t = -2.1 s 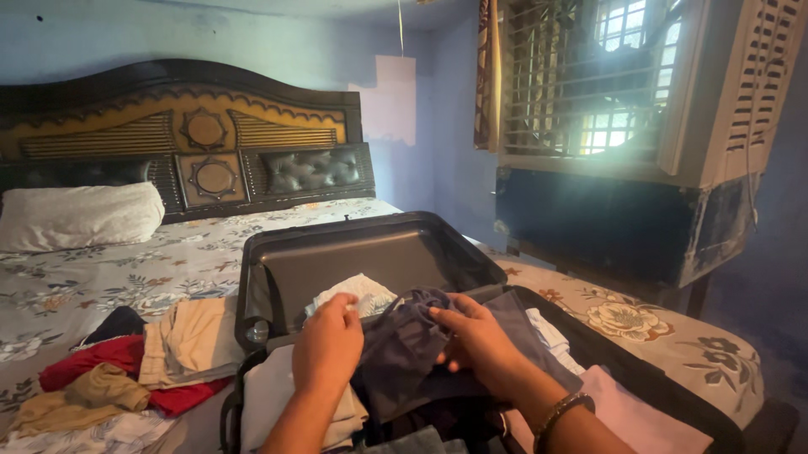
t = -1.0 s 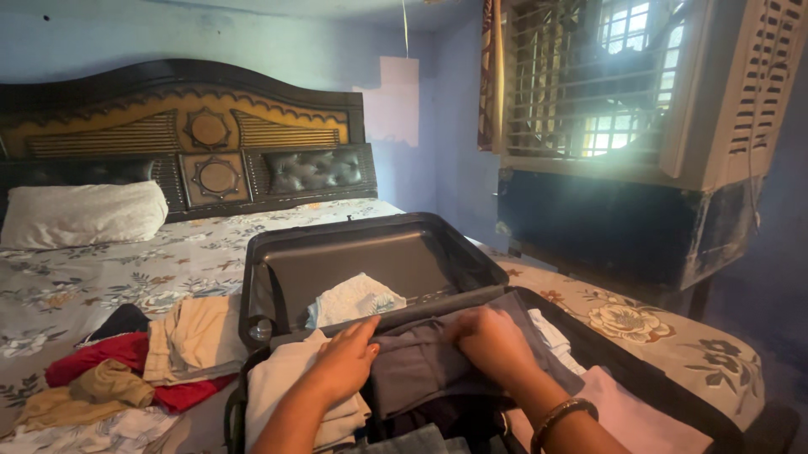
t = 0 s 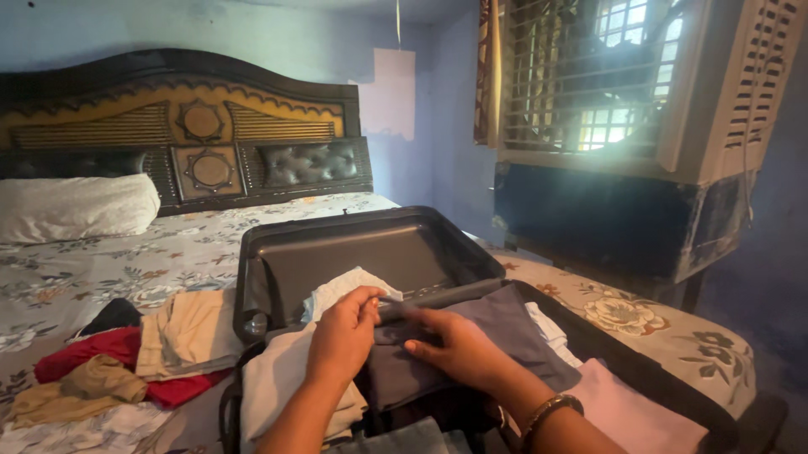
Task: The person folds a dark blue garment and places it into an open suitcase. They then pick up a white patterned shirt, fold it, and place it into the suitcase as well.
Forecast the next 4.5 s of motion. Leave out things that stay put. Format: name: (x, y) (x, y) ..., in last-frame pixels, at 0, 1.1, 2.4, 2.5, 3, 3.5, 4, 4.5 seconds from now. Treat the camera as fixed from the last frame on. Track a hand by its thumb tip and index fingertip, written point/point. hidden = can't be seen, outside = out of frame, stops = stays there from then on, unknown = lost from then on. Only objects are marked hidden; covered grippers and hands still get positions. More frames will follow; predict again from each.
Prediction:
dark blue-grey garment: (454, 343) (468, 344) (465, 341) (465, 341) (463, 340) (472, 338) (473, 337) (478, 330)
left hand: (374, 302)/(379, 295) (424, 324)/(422, 314) (394, 336)/(371, 329) (395, 333)/(374, 322) (395, 336)/(379, 326) (392, 314)/(355, 278) (387, 307)/(350, 277) (395, 304)/(365, 270)
right hand: (409, 348)/(406, 316) (428, 354)/(425, 316) (415, 334)/(408, 318) (415, 332)/(408, 318) (417, 329)/(408, 320) (414, 332)/(414, 313) (409, 409)/(414, 304) (413, 372)/(424, 299)

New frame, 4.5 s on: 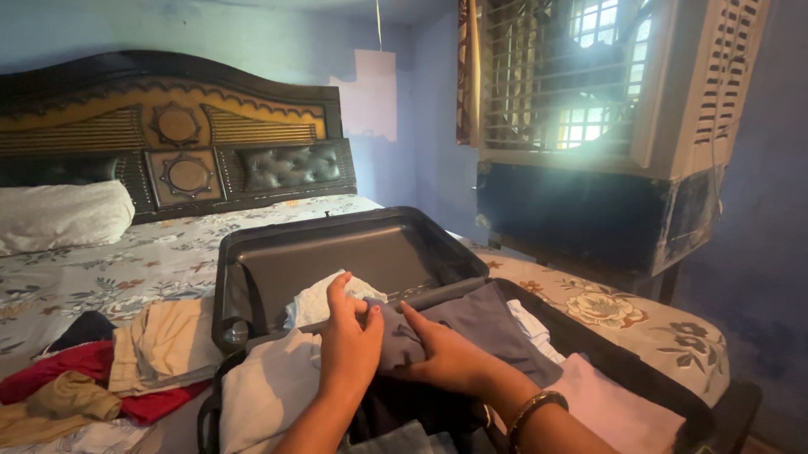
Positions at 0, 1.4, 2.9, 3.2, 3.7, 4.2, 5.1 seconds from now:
dark blue-grey garment: (461, 332) (446, 297) (413, 332) (414, 342) (399, 347) stops
left hand: (376, 309)/(345, 274) (408, 331)/(434, 321) (371, 325)/(407, 297) (370, 331)/(401, 301) (371, 322)/(409, 291) (373, 328)/(409, 297) (366, 324)/(401, 287)
right hand: (396, 377)/(407, 303) (486, 276)/(451, 278) (443, 291)/(421, 307) (433, 302)/(451, 268) (394, 322)/(382, 288) (386, 331)/(374, 298) (394, 319)/(379, 294)

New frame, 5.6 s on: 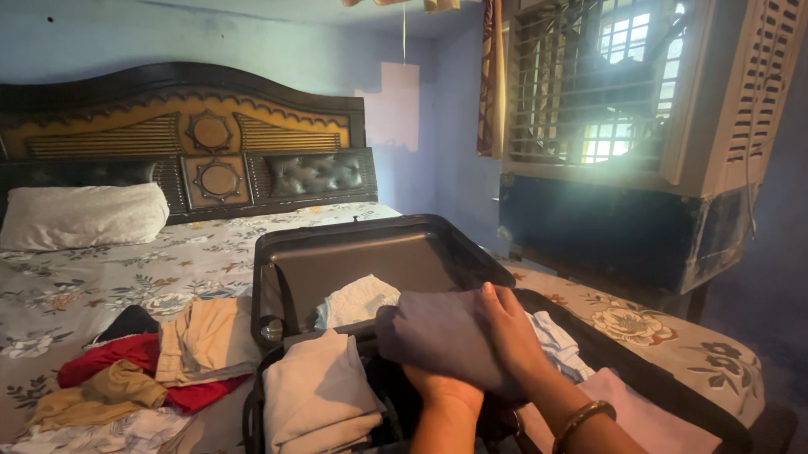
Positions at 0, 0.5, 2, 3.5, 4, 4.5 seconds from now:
dark blue-grey garment: (444, 338) (432, 338) (491, 331) (571, 402) (593, 419) (597, 435)
left hand: (404, 328)/(428, 300) (400, 324)/(422, 298) (453, 297)/(441, 311) (536, 401)/(535, 384) (594, 390)/(557, 340) (632, 451)/(560, 374)
right hand: (489, 286)/(488, 287) (467, 306)/(451, 337) (506, 305)/(517, 289) (591, 371)/(584, 367) (580, 382)/(580, 366) (594, 412)/(566, 377)

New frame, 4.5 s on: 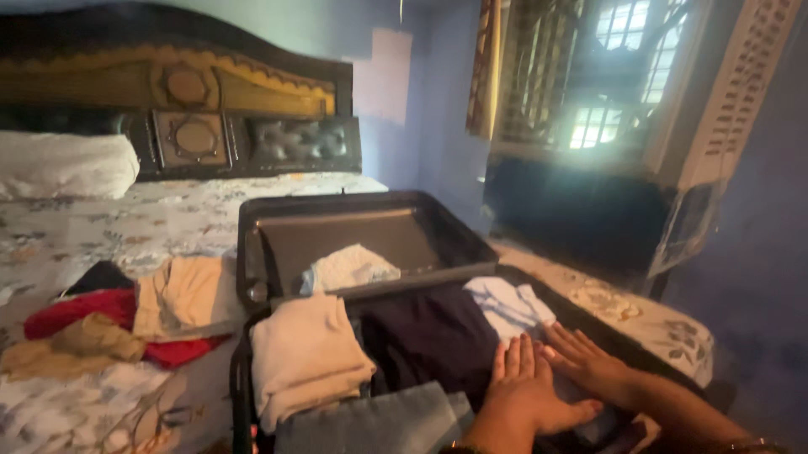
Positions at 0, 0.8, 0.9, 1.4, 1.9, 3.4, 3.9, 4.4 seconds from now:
dark blue-grey garment: (568, 397) (574, 400) (574, 401) (568, 408) (567, 399) (578, 377) stops
white leaf-patterned shirt: (82, 404) (82, 404) (82, 404) (82, 404) (82, 404) (51, 426) (64, 399) (183, 301)
left hand: (598, 411)/(537, 343) (596, 394)/(528, 328) (595, 390)/(530, 316) (588, 411)/(531, 354) (587, 409)/(537, 332) (68, 446)/(71, 388) (45, 372)/(50, 359) (127, 218)/(153, 206)
right hand: (563, 379)/(540, 347) (559, 335)/(552, 302) (562, 341)/(549, 318) (562, 376)/(533, 353) (562, 364)/(540, 340) outside/(103, 355) outside/(131, 376) (290, 301)/(311, 249)

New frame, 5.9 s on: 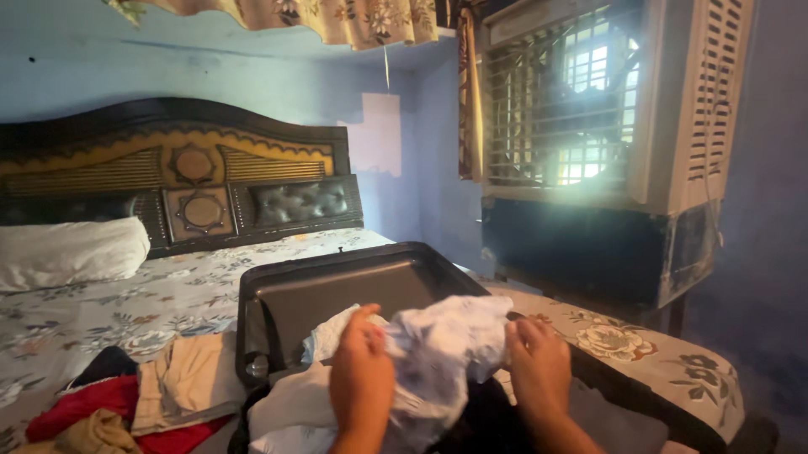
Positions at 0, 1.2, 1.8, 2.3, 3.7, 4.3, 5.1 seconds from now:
white leaf-patterned shirt: (429, 359) (417, 356) (404, 345) (399, 360) (401, 335) (423, 355) (423, 371)
left hand: (376, 337)/(373, 316) (394, 356)/(379, 351) (316, 324)/(346, 310) (342, 339)/(262, 345) (360, 324)/(326, 277) (332, 328)/(335, 308) (385, 355)/(394, 334)
right hand: (514, 326)/(513, 330) (475, 374)/(473, 347) (472, 376)/(489, 326) (479, 371)/(478, 343) (497, 338)/(500, 315) (543, 321)/(544, 305) (477, 368)/(497, 361)

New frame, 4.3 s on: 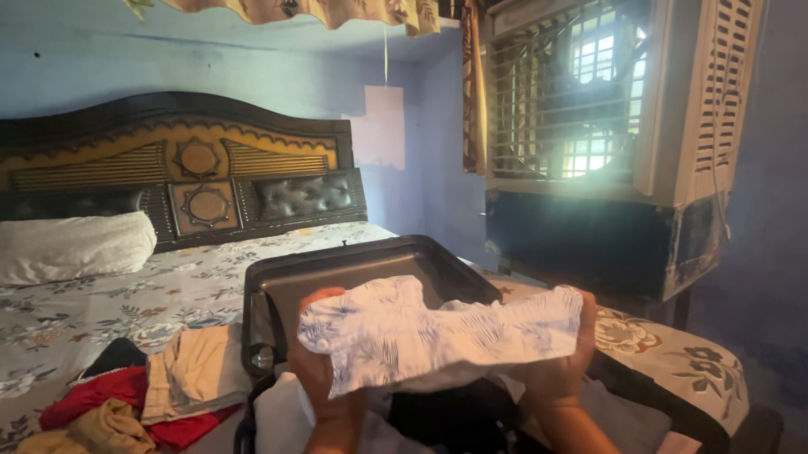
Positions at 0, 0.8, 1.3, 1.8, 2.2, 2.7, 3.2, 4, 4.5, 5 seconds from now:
white leaf-patterned shirt: (429, 340) (428, 357) (438, 358) (451, 327) (420, 323) (441, 316) (436, 340) (426, 424) stops
left hand: (340, 314)/(343, 296) (392, 342)/(401, 322) (449, 370)/(434, 320) (389, 303)/(396, 292) (273, 92)/(303, 89) (354, 273)/(355, 268) (431, 352)/(422, 341) (399, 339)/(407, 341) (441, 386)/(420, 360) (441, 410)/(414, 373)
right hand: (549, 309)/(550, 293) (482, 356)/(502, 349) (491, 355)/(497, 354) (557, 229)/(557, 231) (568, 118)/(547, 134) (511, 282)/(510, 269) (452, 308)/(467, 317) (443, 352)/(453, 365) (438, 366)/(444, 377) (457, 343)/(466, 349)

